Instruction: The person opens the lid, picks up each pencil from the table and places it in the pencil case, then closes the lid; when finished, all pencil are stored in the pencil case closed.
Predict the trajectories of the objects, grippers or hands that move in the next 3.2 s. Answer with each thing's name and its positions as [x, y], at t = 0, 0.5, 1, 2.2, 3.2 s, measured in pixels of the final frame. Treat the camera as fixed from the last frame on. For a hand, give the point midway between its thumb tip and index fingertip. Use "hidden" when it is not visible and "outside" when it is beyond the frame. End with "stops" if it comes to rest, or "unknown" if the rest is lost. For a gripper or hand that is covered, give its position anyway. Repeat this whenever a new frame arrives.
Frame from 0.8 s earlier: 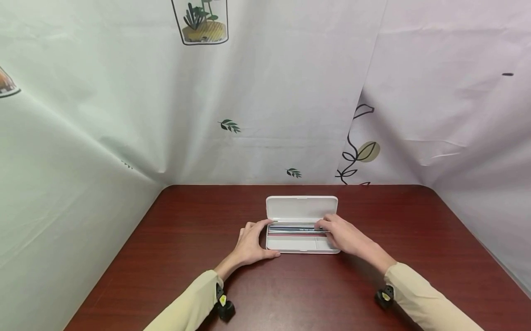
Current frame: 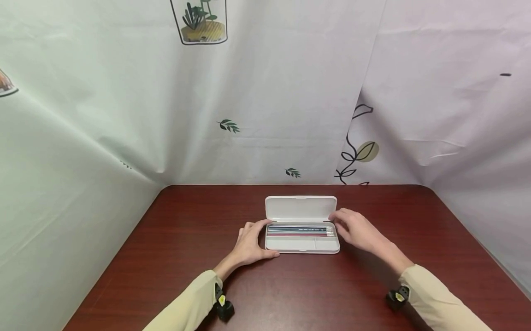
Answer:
left hand: [272, 239] [272, 240] [272, 240] [271, 240] [265, 213]
right hand: [332, 225] [340, 212] [332, 198] [329, 208] [329, 217]

